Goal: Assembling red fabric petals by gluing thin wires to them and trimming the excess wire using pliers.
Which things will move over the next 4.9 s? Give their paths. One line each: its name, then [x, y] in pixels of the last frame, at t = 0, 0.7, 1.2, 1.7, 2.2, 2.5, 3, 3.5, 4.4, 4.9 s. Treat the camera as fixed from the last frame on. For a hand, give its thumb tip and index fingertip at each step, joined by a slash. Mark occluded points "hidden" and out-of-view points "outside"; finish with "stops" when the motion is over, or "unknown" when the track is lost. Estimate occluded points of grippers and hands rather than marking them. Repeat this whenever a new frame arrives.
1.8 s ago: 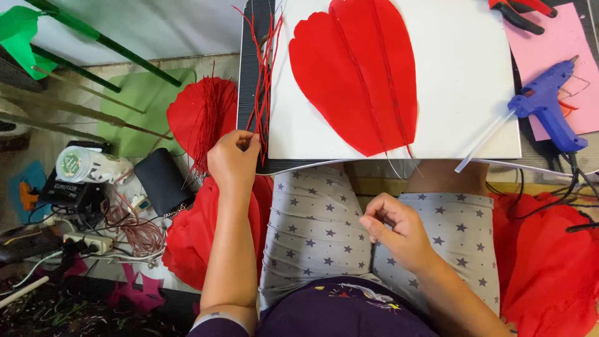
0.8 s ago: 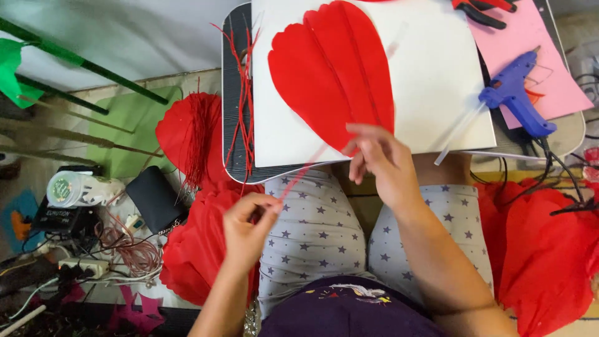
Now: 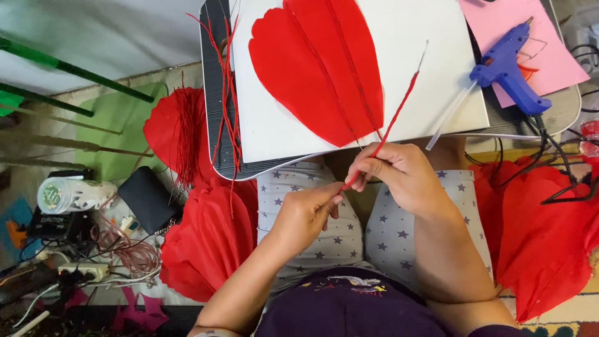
thin red-wrapped wire: [360, 172] [360, 185] [355, 184] [352, 181] [351, 190] [348, 189] [352, 189] [353, 188] [347, 198] [347, 205]
left hand: [340, 195]/[348, 184] [344, 209]/[354, 205] [343, 197]/[347, 190] [340, 195]/[345, 191] [345, 201]/[356, 192] [342, 194]/[351, 190] [347, 200]/[357, 210] [349, 194]/[363, 199] [347, 198]/[360, 203] [352, 204]/[368, 186]
right hand: [360, 160]/[352, 173] [358, 179]/[351, 187] [360, 173]/[352, 185] [364, 167]/[354, 173] [363, 170]/[356, 182] [372, 165]/[363, 175] [371, 164]/[362, 173] [362, 172]/[355, 180] [373, 166]/[365, 172] [381, 164]/[375, 166]

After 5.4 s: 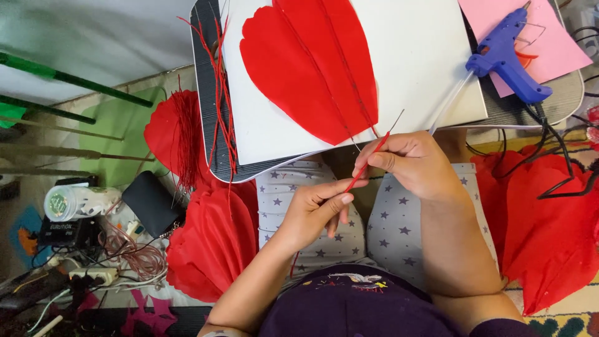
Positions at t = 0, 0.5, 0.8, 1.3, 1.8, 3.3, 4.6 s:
thin red-wrapped wire: [337, 203] [337, 213] [335, 215] [387, 118] [284, 139] [373, 150] [350, 187]
left hand: [347, 196]/[360, 179] [349, 204]/[362, 188] [348, 204]/[362, 188] [249, 235]/[253, 222] [285, 168]/[297, 153] [323, 202]/[341, 183] [342, 185]/[362, 191]
right hand: [374, 157]/[363, 163] [390, 142]/[379, 155] [388, 151]/[375, 161] [526, 133]/[493, 119] [338, 201]/[327, 191] [359, 160]/[360, 156] [361, 158]/[356, 166]

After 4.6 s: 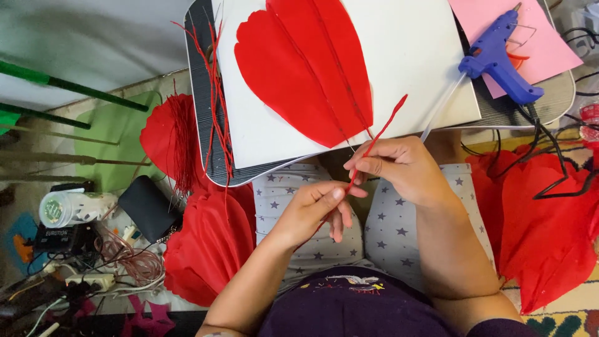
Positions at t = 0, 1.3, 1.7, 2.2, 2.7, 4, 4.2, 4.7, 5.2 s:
thin red-wrapped wire: [347, 191] [340, 209] [328, 206] [321, 215] [320, 223] [315, 230] [314, 230] [316, 235] [317, 222]
left hand: [339, 188]/[359, 194] [343, 203]/[359, 200] [350, 192]/[362, 182] [346, 189]/[354, 176] [353, 192]/[363, 193] [352, 185]/[361, 178] [351, 183]/[360, 177] [355, 185]/[361, 177] [345, 176]/[350, 168]
right hand: [358, 162]/[353, 169] [380, 158]/[372, 165] [374, 161]/[365, 166] [374, 156]/[370, 159] [381, 156]/[378, 169] [381, 152]/[372, 160] [380, 149]/[367, 155] [377, 152]/[372, 163] [380, 147]/[364, 144]

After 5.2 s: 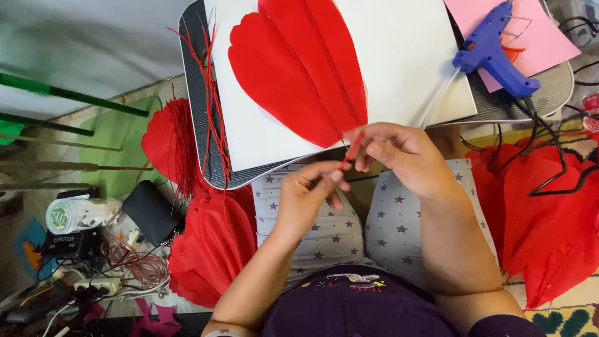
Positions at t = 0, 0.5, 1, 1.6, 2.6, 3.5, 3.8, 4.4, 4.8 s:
thin red-wrapped wire: [311, 220] [279, 148] [262, 149] [278, 139] [284, 134] [284, 125] [272, 118] [271, 99] [266, 97]
left hand: [337, 173]/[343, 165] [232, 82]/[241, 68] [180, 63]/[200, 74] [237, 90]/[241, 69] [271, 105]/[250, 66] [283, 116]/[287, 121] [265, 100]/[267, 103] [260, 107]/[242, 83] [262, 110]/[241, 77]
right hand: [369, 143]/[354, 140] [304, 184]/[301, 194] [300, 190]/[300, 202] [308, 177]/[305, 190] [306, 172]/[305, 186] [305, 172]/[296, 181] [313, 176]/[306, 161] [320, 165]/[317, 153] [320, 155]/[311, 140]

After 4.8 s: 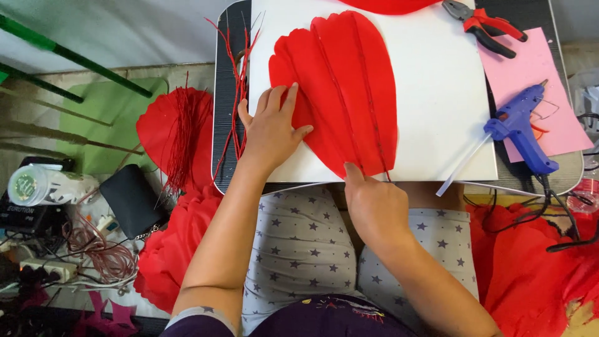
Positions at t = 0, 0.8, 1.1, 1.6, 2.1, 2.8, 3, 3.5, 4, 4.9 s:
thin red-wrapped wire: [316, 114] [321, 125] [321, 125] [322, 125] [321, 126] [322, 127] [322, 126] [323, 118] [327, 118] [329, 118]
left hand: [308, 126]/[296, 89] [309, 130]/[294, 77] [310, 129]/[293, 79] [322, 129]/[293, 79] [326, 131]/[293, 78] [325, 131]/[294, 73] [325, 132]/[294, 74] [329, 128]/[294, 66] [334, 127]/[299, 68] [334, 129]/[300, 69]
right hand: [355, 183]/[350, 167] [359, 203]/[360, 188] [358, 205]/[359, 188] [358, 206]/[357, 190] [356, 205]/[355, 189] [357, 203]/[355, 186] [357, 203]/[356, 187] [294, 32]/[297, 40] [286, 38]/[301, 44] [294, 45]/[299, 36]

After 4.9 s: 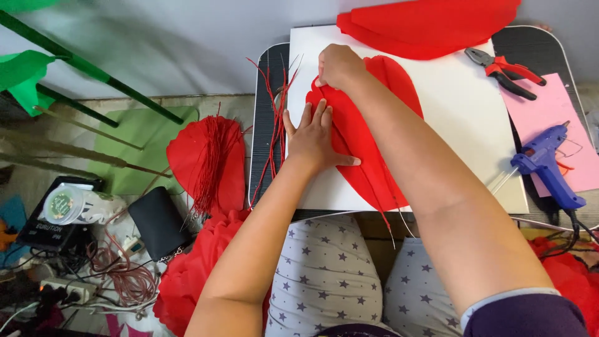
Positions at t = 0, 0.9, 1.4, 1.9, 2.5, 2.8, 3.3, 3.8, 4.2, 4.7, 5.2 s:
right hand: [319, 86]/[324, 78] [532, 191]/[537, 192] [384, 206]/[383, 208] [384, 211]/[383, 201] [365, 142]/[366, 138] [343, 120]/[346, 122] [343, 122]/[345, 123] [339, 119]/[346, 121] [340, 114]/[344, 112] [342, 97]/[347, 98] [318, 81]/[327, 71]

